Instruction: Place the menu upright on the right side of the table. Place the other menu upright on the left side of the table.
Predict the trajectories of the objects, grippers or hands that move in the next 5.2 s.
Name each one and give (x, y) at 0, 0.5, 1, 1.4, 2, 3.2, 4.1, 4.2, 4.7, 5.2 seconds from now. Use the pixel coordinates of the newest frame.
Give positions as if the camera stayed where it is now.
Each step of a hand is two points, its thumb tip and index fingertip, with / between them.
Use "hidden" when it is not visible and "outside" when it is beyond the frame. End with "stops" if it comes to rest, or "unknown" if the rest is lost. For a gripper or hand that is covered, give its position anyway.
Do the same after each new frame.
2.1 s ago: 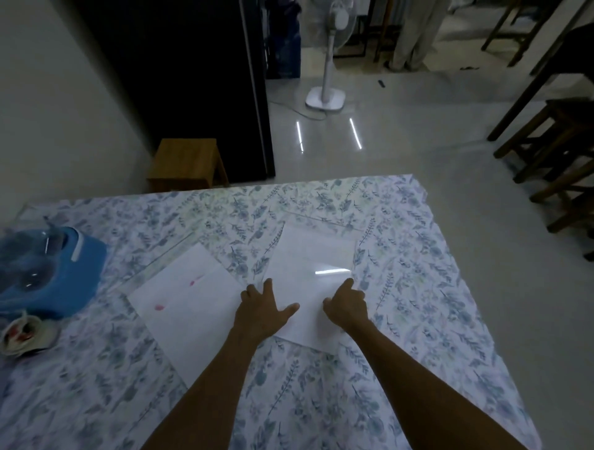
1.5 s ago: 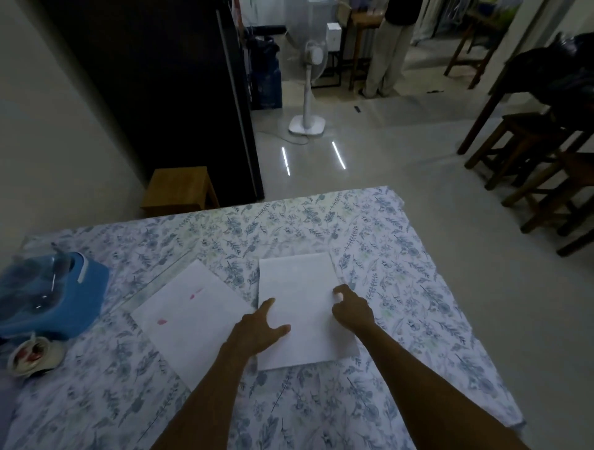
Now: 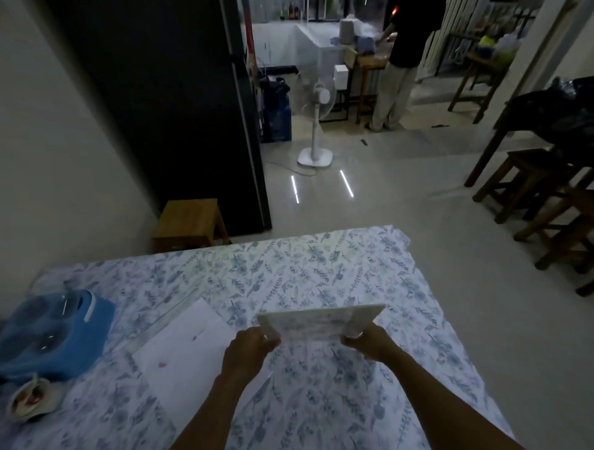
Thai food menu in acrylic stand: (318, 325) (308, 289) (307, 283) (308, 287) stops
Chinese food menu in acrylic stand: (193, 360) (193, 360) (193, 360) (193, 360) (193, 360) (144, 436) (156, 335) (159, 328) (159, 320) (153, 322)
left hand: (288, 332)/(268, 350) (284, 320)/(274, 324) (284, 317)/(270, 313) (266, 341)/(245, 327) (180, 444)/(159, 420) outside (114, 363)/(98, 381) (119, 361)/(111, 367) (122, 349)/(120, 347) (132, 359)/(113, 350)
right hand: (342, 341)/(345, 331) (336, 318)/(341, 314) (333, 313)/(347, 312) (314, 339)/(344, 318) (233, 401)/(258, 372) (208, 443)/(196, 432) (209, 337)/(212, 334) (212, 334)/(213, 335) (214, 333)/(215, 335) (223, 348)/(232, 330)

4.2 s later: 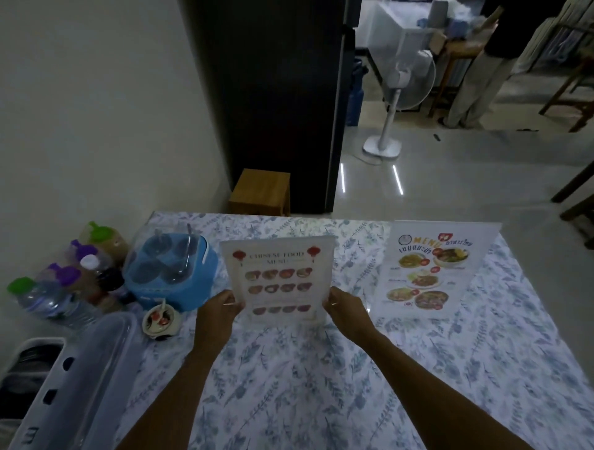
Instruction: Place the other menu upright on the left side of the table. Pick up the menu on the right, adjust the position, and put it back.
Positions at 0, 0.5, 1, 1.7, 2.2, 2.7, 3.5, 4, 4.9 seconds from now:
Thai food menu in acrylic stand: (428, 272) (428, 272) (428, 272) (428, 272) (428, 272) (435, 256) (493, 208) (487, 200) (487, 204)
left hand: (245, 304)/(243, 307) (247, 294)/(244, 292) (262, 305)/(241, 293) (351, 326)/(324, 306) (392, 296)/(365, 280) (415, 276)/(391, 262) (469, 224)/(458, 215) (463, 218)/(453, 209) (473, 218)/(444, 204)
right hand: (325, 298)/(324, 299) (324, 298)/(324, 300) (339, 313)/(346, 298) (440, 359)/(449, 340) (463, 317)/(474, 305) (467, 278)/(467, 278) (518, 231)/(520, 235) (516, 223)/(517, 224) (522, 231)/(533, 227)

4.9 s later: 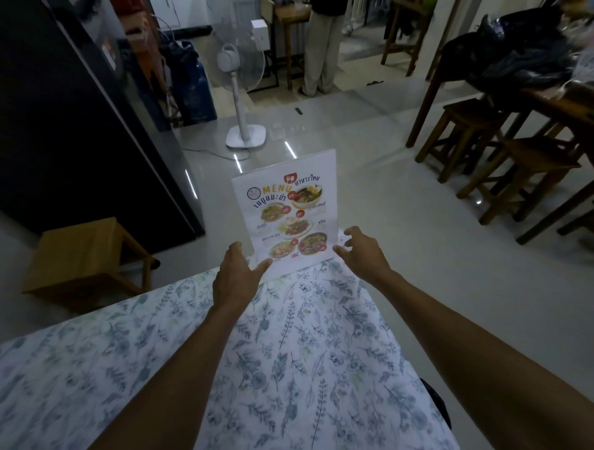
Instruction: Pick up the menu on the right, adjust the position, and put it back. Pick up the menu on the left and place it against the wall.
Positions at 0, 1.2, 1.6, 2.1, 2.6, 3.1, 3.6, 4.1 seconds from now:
left hand: (271, 257)/(239, 243) outside outside outside outside outside outside outside
right hand: (334, 247)/(347, 234) outside outside outside outside outside outside outside

